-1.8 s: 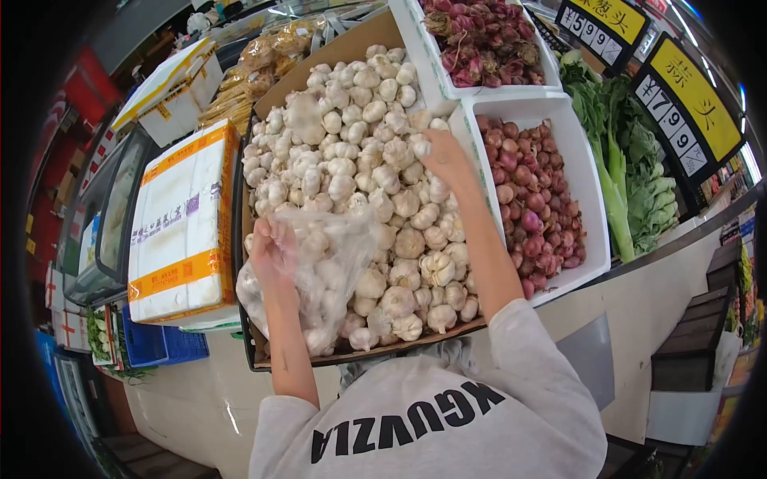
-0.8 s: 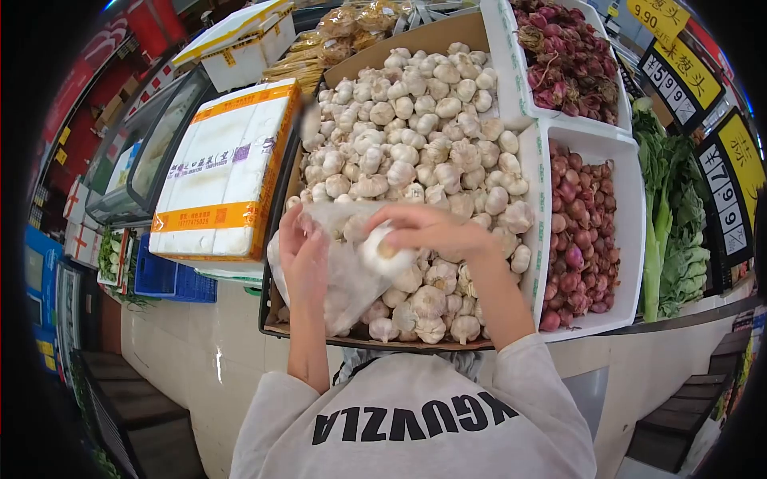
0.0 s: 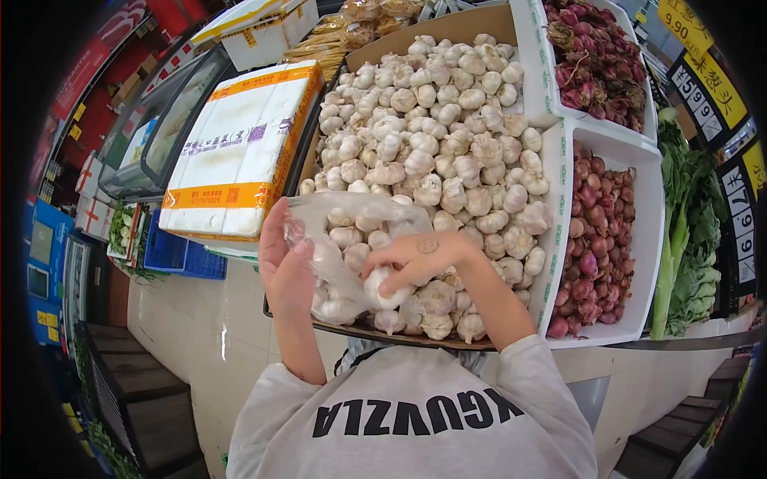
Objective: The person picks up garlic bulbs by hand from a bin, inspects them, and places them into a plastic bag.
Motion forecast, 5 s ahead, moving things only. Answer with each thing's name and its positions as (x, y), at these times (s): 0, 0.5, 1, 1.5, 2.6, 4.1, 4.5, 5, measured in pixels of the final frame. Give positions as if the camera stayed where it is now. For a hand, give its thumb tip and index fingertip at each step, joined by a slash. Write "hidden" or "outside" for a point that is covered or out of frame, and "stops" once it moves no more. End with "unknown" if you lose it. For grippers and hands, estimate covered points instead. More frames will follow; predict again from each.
clear plastic bag: (348, 249) (362, 252) (368, 245) (367, 241) (341, 253) (342, 235) (348, 223) (363, 224)
white garlic bulb: (386, 287) (348, 223) (379, 210) (378, 207) hidden hidden hidden hidden
white garlic bulb: hidden hidden hidden (536, 206) (355, 228) hidden hidden hidden
white garlic bulb: hidden hidden hidden hidden hidden (417, 207) (337, 240) (349, 248)
left hand: (307, 246)/(282, 200) (322, 254)/(294, 203) (321, 257)/(305, 214) (314, 248)/(309, 210) (311, 269)/(309, 222) (305, 238)/(318, 217) (290, 237)/(290, 227) (313, 231)/(305, 224)
right hand: (387, 293)/(370, 278) (356, 235)/(347, 216) (476, 196)/(471, 171) (537, 228)/(534, 202) (363, 248)/(356, 223) (429, 223)/(429, 180) (336, 255)/(334, 232) (389, 284)/(375, 273)

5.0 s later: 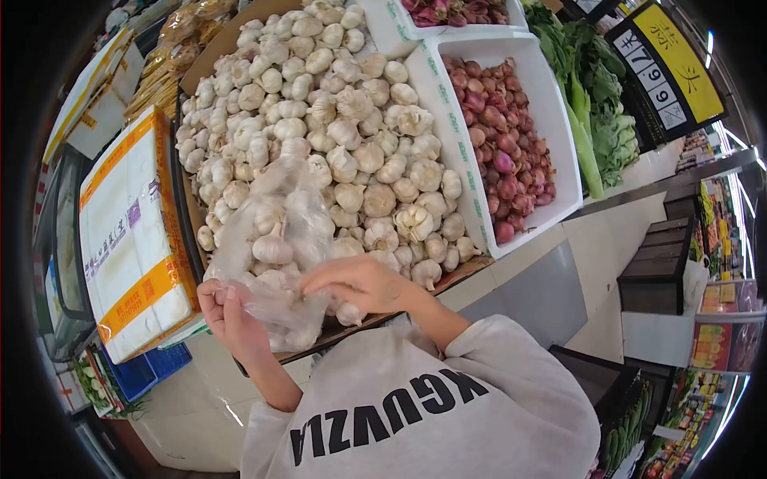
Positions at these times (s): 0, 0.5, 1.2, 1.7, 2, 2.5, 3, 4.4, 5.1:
clear plastic bag: (273, 251) (271, 254) (271, 258) (269, 257) (267, 261) (263, 268) (251, 266) (271, 257) (259, 258)
white garlic bulb: (382, 262) (382, 262) (371, 244) (362, 230) (353, 235) (236, 249) (234, 237) (239, 227) (240, 232)
white garlic bulb: (346, 249) (346, 249) (346, 249) hidden hidden hidden hidden (371, 207) (253, 278)
left hand: (234, 290)/(223, 286) (213, 286)/(209, 277) (217, 286)/(215, 286) (216, 284)/(213, 286) (218, 284)/(215, 284) (210, 285)/(209, 284) (150, 259)/(155, 261) (201, 270)/(189, 260) (233, 309)/(190, 264)
right hand: (332, 292)/(313, 291) (455, 213)/(451, 206) (356, 271)/(345, 229) (376, 221)/(355, 215) (380, 210)/(334, 225) (265, 280)/(252, 251) (301, 230)/(291, 223) (398, 189)/(368, 190) (266, 289)/(256, 270)

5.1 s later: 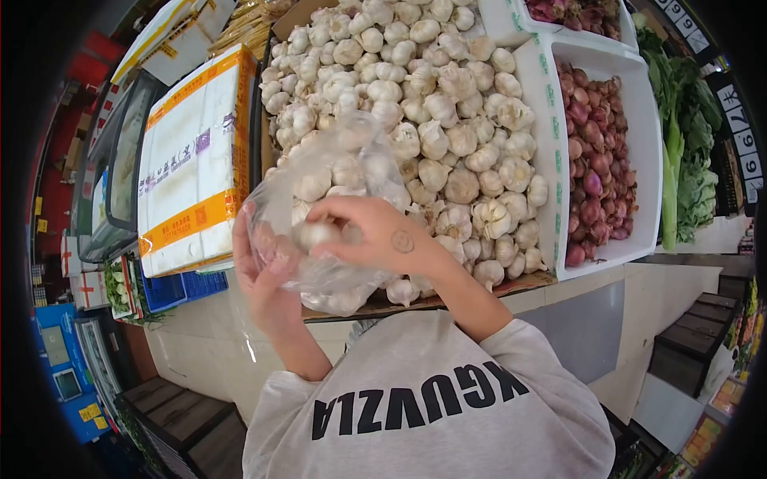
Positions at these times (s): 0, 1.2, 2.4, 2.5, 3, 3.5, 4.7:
clear plastic bag: (326, 216) (360, 216) (320, 224) (308, 223) (311, 229) (330, 215) (329, 220)
white garlic bulb: (488, 274) (490, 271) (350, 178) (322, 206) (312, 229) (325, 225) (318, 225)
white garlic bulb: (445, 254) (445, 254) (445, 254) (445, 254) (445, 254) (445, 254) (455, 227)
left hand: (283, 261)/(249, 203) (306, 247)/(280, 206) (309, 255)/(306, 264) (301, 255)/(300, 265) (253, 256)/(254, 256) (251, 241)/(256, 243) (288, 270)/(294, 278)
right hand: (325, 248)/(318, 226) (488, 287)/(503, 288) (386, 185)/(394, 184) (358, 204)/(368, 199) (414, 212)/(409, 209) (461, 273)/(459, 249) (480, 197)/(433, 200)

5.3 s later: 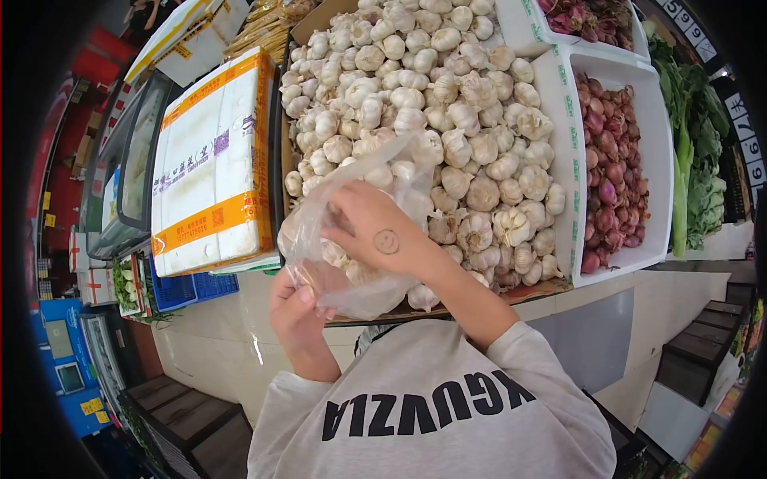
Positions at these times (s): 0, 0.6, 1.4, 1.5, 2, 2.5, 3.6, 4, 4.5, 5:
clear plastic bag: (354, 230) (356, 231) (372, 227) (366, 229) (365, 231) (362, 229) (373, 213) (370, 216) (368, 216) (360, 222)
white garlic bulb: (342, 245) (367, 265) (379, 261) (374, 263) (375, 264) hidden hidden hidden hidden hidden
white garlic bulb: (471, 287) (471, 287) (468, 283) (466, 284) (503, 237) (353, 227) (367, 177) (365, 178) (362, 180) (352, 182)
white garlic bulb: hidden hidden (485, 256) (485, 256) (485, 256) (485, 256) (483, 257) (476, 264) (473, 265) (496, 270)
left hand: (307, 293)/(312, 303) (301, 325)/(306, 329) (309, 284)/(308, 285) (295, 272)/(296, 279) (296, 275)/(298, 277) (300, 280)/(308, 280) (306, 259)/(312, 258) (307, 255)/(309, 258) (304, 258)/(311, 257) (301, 261)/(305, 258)
right hand: (326, 231)/(322, 198) (436, 235)/(424, 217) (467, 296)/(477, 274) (466, 298)/(475, 275) (520, 230)/(485, 213) (359, 247)/(358, 203) (471, 267)/(496, 244) (490, 265)/(504, 247) (482, 278)/(483, 257) (500, 277)/(511, 264)

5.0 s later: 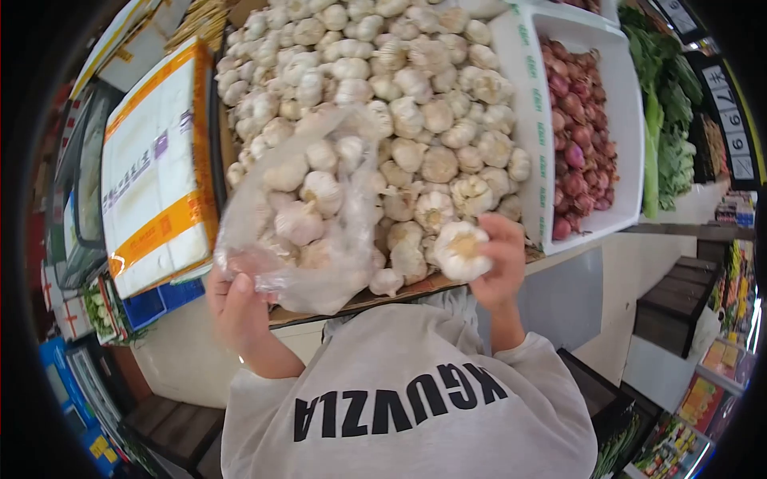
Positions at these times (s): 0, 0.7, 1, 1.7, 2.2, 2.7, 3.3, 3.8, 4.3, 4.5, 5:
clear plastic bag: (300, 216) (292, 234) (308, 219) (302, 219) (302, 218) (299, 227) (297, 221) (299, 221) (290, 228) (283, 236) (294, 229)
white garlic bulb: (461, 250) (265, 251) hidden hidden hidden hidden hidden hidden hidden hidden hidden
white garlic bulb: (406, 116) (406, 116) (406, 116) (414, 80) (460, 80) (414, 138) (291, 226) (296, 224) hidden hidden hidden
white garlic bulb: hidden hidden hidden hidden hidden hidden hidden hidden (422, 50) (424, 49) (428, 94)
left hand: (240, 272)/(245, 267) (219, 289)/(230, 287) (242, 287)/(255, 287) (232, 279)/(239, 257) (235, 276)/(242, 252) (232, 271)/(245, 256) (248, 290)/(262, 280) (259, 283)/(272, 274) (245, 285)/(255, 278) (246, 281)/(254, 278) (259, 269)/(266, 259)
right hand: (467, 256)/(479, 243) (249, 243)/(258, 203) (268, 266)/(256, 246) (415, 92)/(431, 72) (498, 74)/(459, 77) (433, 144)/(416, 102) (291, 232)/(277, 194) (324, 199)/(316, 170) (418, 67)/(434, 35) (419, 69)/(432, 35) (483, 65)/(401, 70)

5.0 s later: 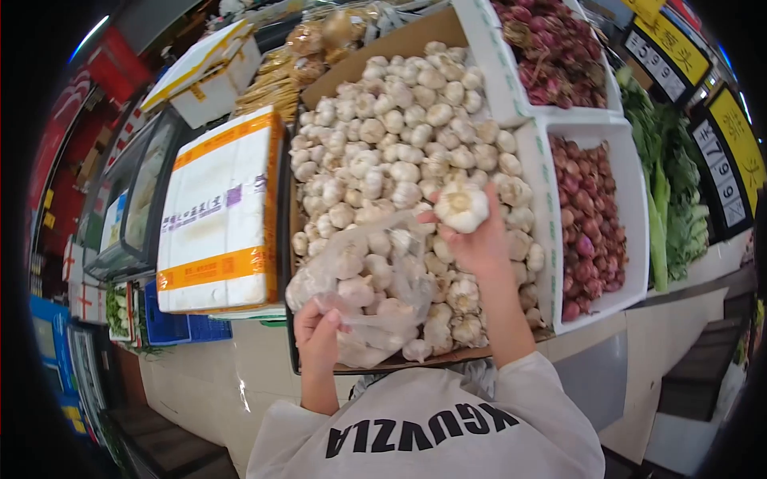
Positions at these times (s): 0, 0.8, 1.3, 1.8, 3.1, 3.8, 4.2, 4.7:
clear plastic bag: (362, 290) (362, 291) (371, 281) (375, 277) (373, 276) (359, 283) (366, 281) (375, 284)
white garlic bulb: (461, 206) (350, 289) (356, 261) (356, 256) (357, 256) (348, 256) (352, 256) (358, 258)
white garlic bulb: hidden hidden hidden hidden (530, 282) (408, 284) (392, 285) (406, 308)
left hand: (332, 313)/(337, 307) (327, 319)/(334, 309) (327, 315)/(334, 310) (332, 298)/(334, 286) (327, 299)/(332, 290) (330, 308)/(337, 297) (324, 311)/(328, 294) (326, 309)/(330, 298)
right hand: (500, 184)/(444, 188) (355, 306)/(348, 273) (375, 318)/(355, 301) (510, 247)/(506, 234) (559, 280)/(524, 270) (414, 295)/(412, 267) (395, 305)/(397, 272) (418, 302)/(419, 274)

